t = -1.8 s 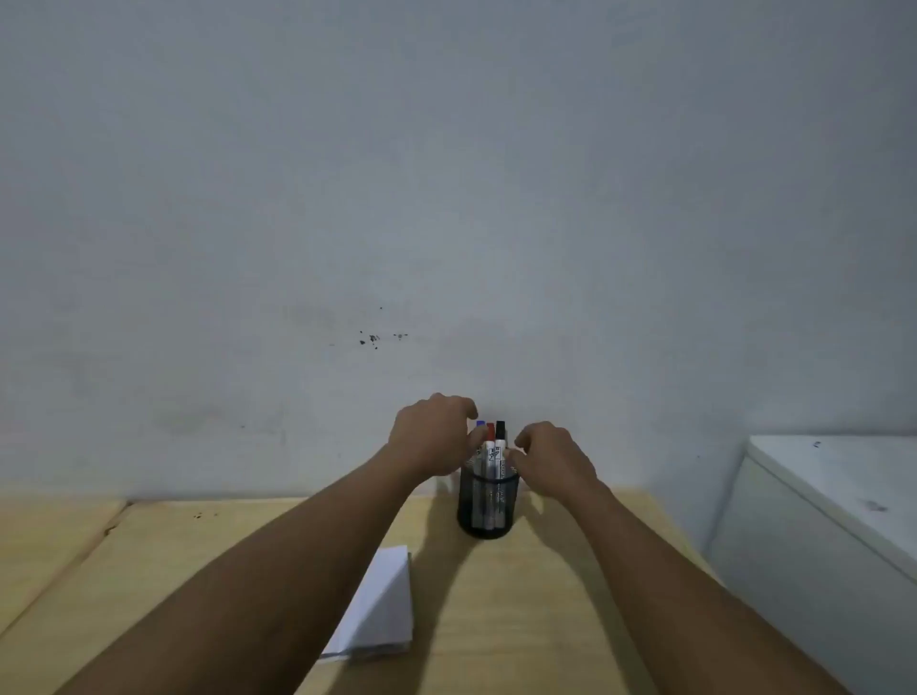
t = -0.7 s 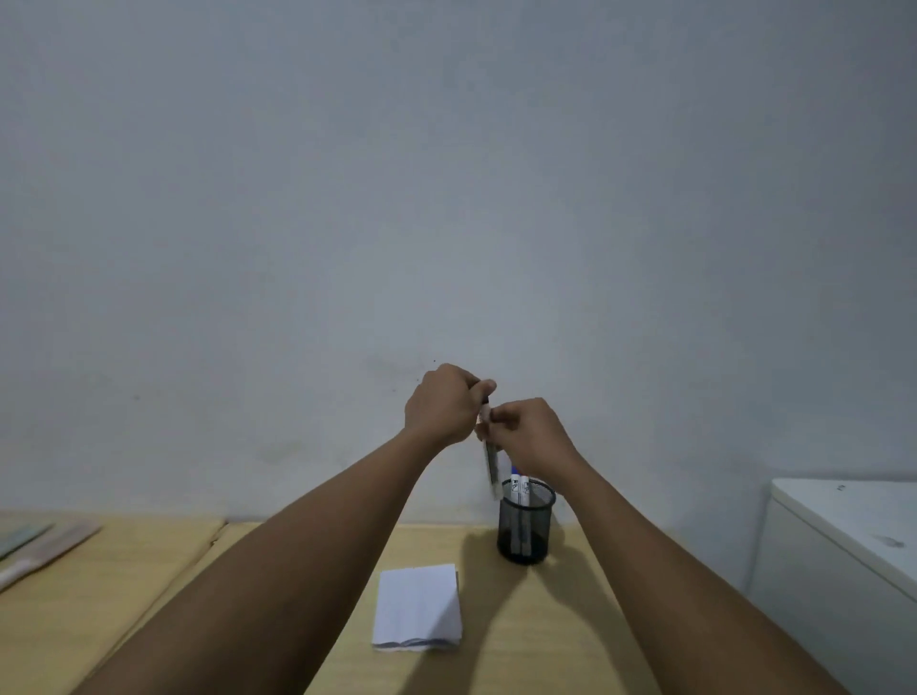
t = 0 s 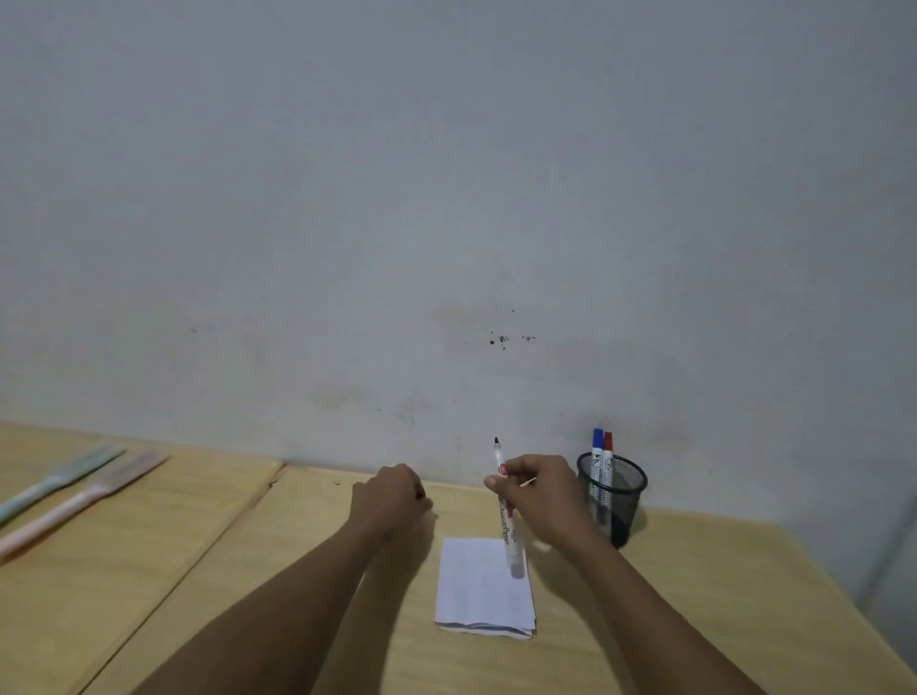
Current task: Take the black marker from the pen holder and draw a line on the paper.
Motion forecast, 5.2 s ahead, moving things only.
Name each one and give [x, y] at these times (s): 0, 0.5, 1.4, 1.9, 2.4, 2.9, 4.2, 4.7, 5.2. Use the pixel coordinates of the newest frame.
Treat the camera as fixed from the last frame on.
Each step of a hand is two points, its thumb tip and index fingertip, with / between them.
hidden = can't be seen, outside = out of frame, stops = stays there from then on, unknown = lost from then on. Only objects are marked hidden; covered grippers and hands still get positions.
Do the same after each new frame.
black marker: [507, 509] [482, 461] [479, 494] [493, 514] [496, 515] [495, 517] [549, 486] [655, 463] [682, 429]
black marker cap: hidden hidden [415, 509] [415, 509] [415, 509] [415, 509] hidden [552, 464] [610, 451]
left hand: [428, 499]/[420, 505] [447, 523]/[431, 516] [449, 585]/[445, 553] [449, 586]/[445, 554] [448, 592]/[446, 556] [449, 593]/[445, 555] [432, 502]/[421, 498] [550, 476]/[556, 462] [616, 464]/[615, 441]
right hand: [487, 478]/[496, 477] [480, 468]/[472, 452] [450, 512]/[450, 518] [459, 525]/[462, 523] [461, 533]/[462, 526] [456, 537]/[458, 530] [507, 487]/[508, 485] [590, 462]/[590, 463] [671, 416]/[650, 425]

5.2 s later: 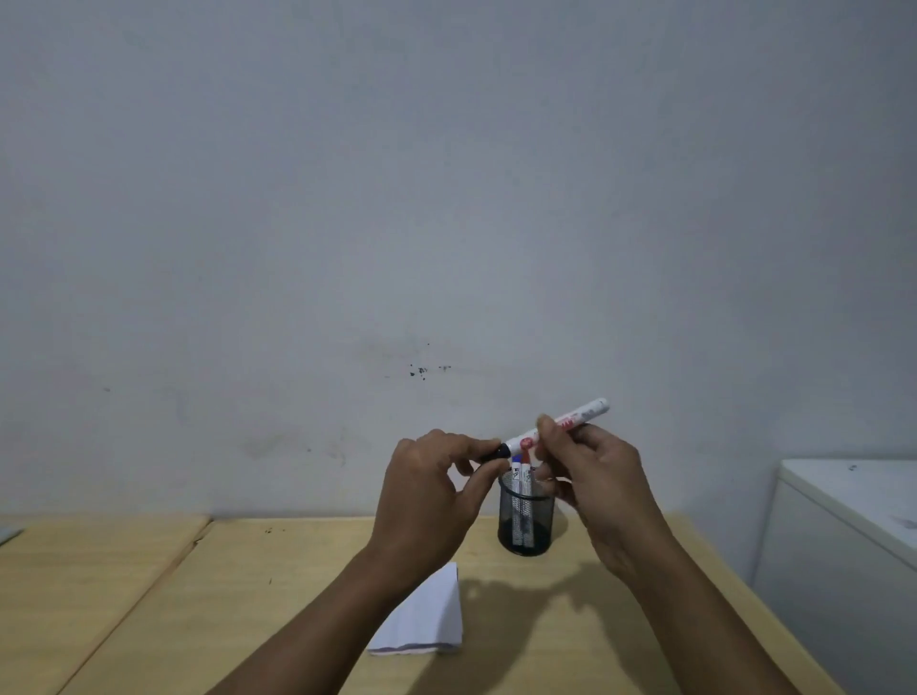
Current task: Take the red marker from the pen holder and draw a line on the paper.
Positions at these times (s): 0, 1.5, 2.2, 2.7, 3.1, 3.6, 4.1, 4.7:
black marker: [552, 427] [531, 483] stops
red marker: [526, 497] [528, 490] [486, 396] [468, 457] [480, 516] [446, 524] [430, 539] [425, 541]
black marker cap: [497, 453] [533, 452] stops
red marker cap: [526, 456] [529, 451] [423, 396] [365, 456] [361, 489] [356, 527] [352, 561] [352, 561]
left hand: [504, 464]/[502, 444] [535, 452]/[533, 447] [418, 382]/[425, 392] [366, 438]/[367, 443] [355, 553]/[351, 533] [386, 588]/[381, 574] [381, 606]/[386, 589] [379, 612]/[384, 592]
right hand: [542, 418]/[536, 429] [551, 435]/[547, 409] [453, 390]/[451, 389] [439, 462]/[435, 444] [446, 528]/[447, 506] [415, 530]/[416, 524] [391, 560]/[397, 554] [387, 561]/[392, 557]

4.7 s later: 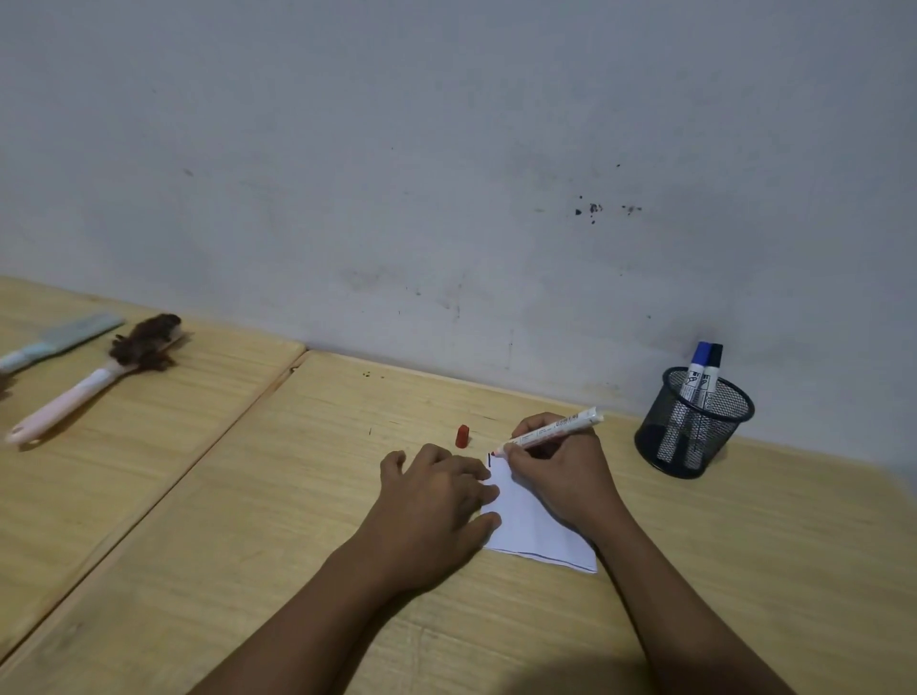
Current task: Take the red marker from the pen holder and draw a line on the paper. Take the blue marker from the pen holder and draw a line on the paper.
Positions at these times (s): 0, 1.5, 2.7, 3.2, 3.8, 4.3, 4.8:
red marker: [547, 431] [733, 385] [831, 323] [768, 357] [734, 405] [715, 412] [715, 412]
blue marker: [685, 400] [685, 400] [685, 400] [685, 400] [705, 393] [755, 272] [753, 312]
red marker cap: [463, 436] [599, 384] [831, 288] [769, 328] [733, 361] hidden hidden
blue marker cap: [701, 353] [701, 353] [701, 353] [701, 353] [707, 345] [651, 224] hidden
left hand: [499, 508]/[501, 481] [595, 392]/[612, 378] [746, 311]/[731, 280] [715, 378]/[702, 349] [712, 348]/[718, 321] [686, 221]/[661, 214] [647, 257]/[639, 270]
right hand: [504, 446]/[511, 443] [647, 385]/[648, 386] [804, 325]/[807, 316] [733, 367]/[787, 299] [746, 375]/[737, 323] [779, 301]/[762, 289] [714, 284]/[690, 281]

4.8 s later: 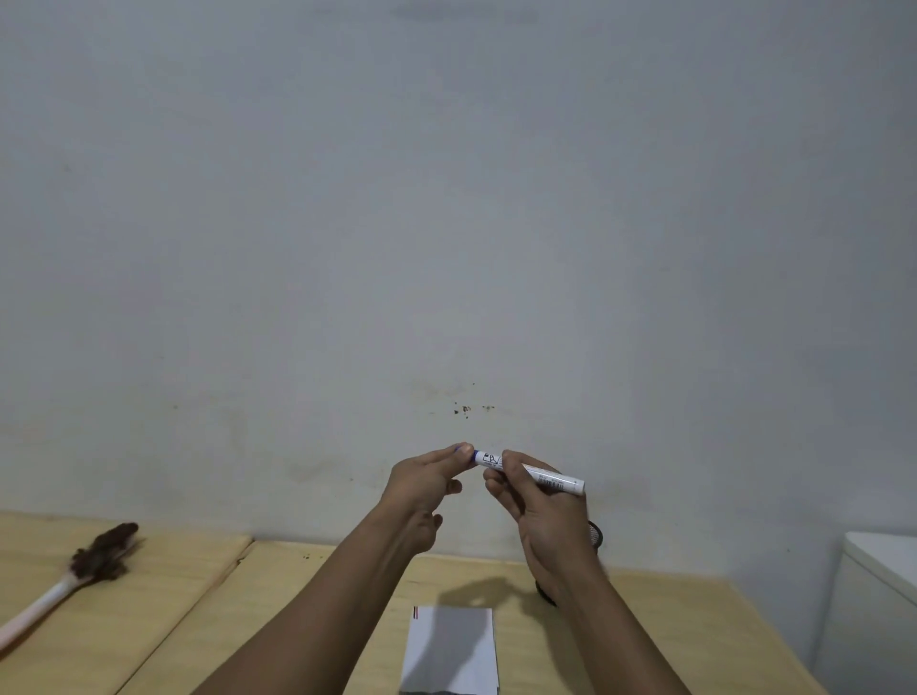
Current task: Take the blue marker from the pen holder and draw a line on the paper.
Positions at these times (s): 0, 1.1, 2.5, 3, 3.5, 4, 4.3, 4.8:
blue marker: [527, 473] [476, 558] [448, 575] [449, 575] [484, 536] [535, 509] [566, 476] [583, 442]
blue marker cap: hidden [384, 589] [382, 587] [382, 587] [382, 587] [447, 529] [504, 498] [528, 456]
left hand: [475, 446]/[476, 452] [396, 590]/[381, 563] [418, 646]/[416, 623] [417, 648]/[415, 625] [418, 600]/[386, 557] [447, 536]/[450, 525] [502, 502]/[510, 487] [534, 461]/[532, 439]
right hand: [508, 459]/[500, 457] [458, 567]/[462, 568] [425, 583]/[428, 603] [422, 589]/[427, 599] [458, 537]/[455, 555] [500, 505]/[497, 523] [520, 473]/[515, 496] [558, 461]/[582, 448]

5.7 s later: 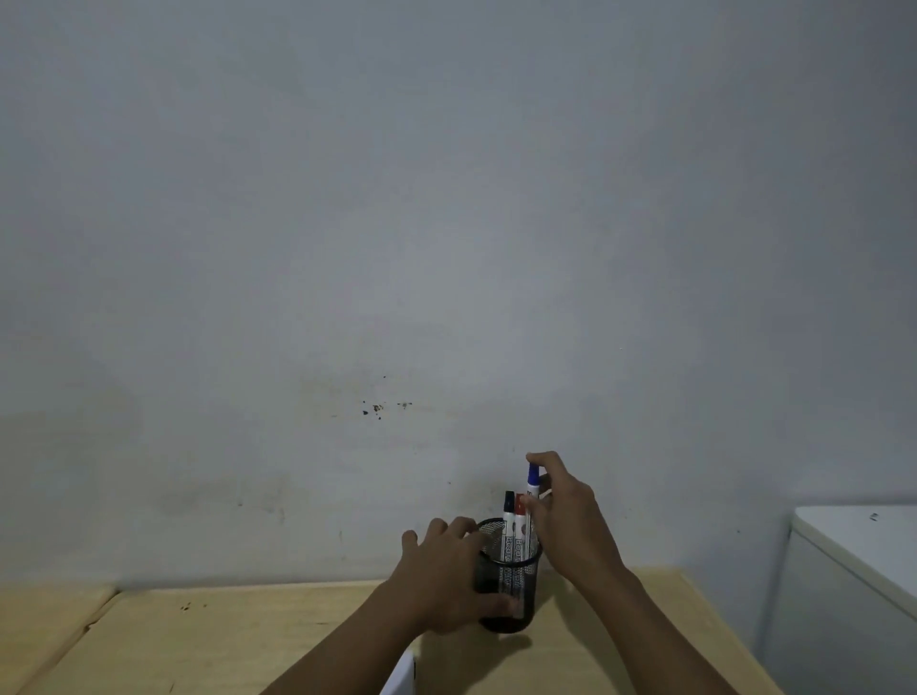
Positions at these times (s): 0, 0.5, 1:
blue marker: [533, 509] [518, 547] [516, 561]
blue marker cap: [533, 473] [521, 505] [517, 503]
left hand: [516, 595]/[490, 526] [513, 594]/[492, 529] [501, 566]/[474, 501]
right hand: [526, 493]/[525, 459] [515, 510]/[521, 480] [508, 499]/[515, 464]

